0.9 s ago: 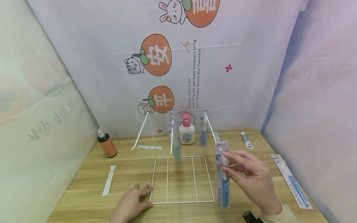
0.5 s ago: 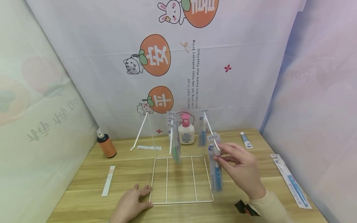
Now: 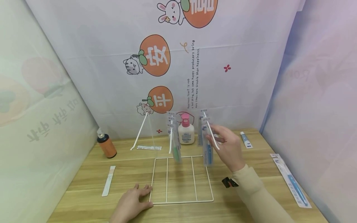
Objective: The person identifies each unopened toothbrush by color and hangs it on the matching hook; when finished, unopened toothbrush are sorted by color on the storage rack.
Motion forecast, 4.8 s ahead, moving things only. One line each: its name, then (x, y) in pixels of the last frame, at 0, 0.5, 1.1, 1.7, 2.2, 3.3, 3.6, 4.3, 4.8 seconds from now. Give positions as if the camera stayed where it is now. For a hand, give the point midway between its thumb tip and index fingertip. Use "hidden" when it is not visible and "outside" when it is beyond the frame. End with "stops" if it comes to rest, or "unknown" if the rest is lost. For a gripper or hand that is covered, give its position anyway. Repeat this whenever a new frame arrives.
packaged blue toothbrush: (208, 145) (205, 139) (206, 139) (204, 133) stops
packaged blue toothbrush: (291, 180) (291, 180) (291, 180) (291, 180) (291, 180) (287, 179) (288, 179) (270, 162) (239, 165)
right hand: (211, 132) (209, 126) (209, 126) (228, 129) (271, 144) (282, 161) (283, 162) (269, 142) (242, 150)

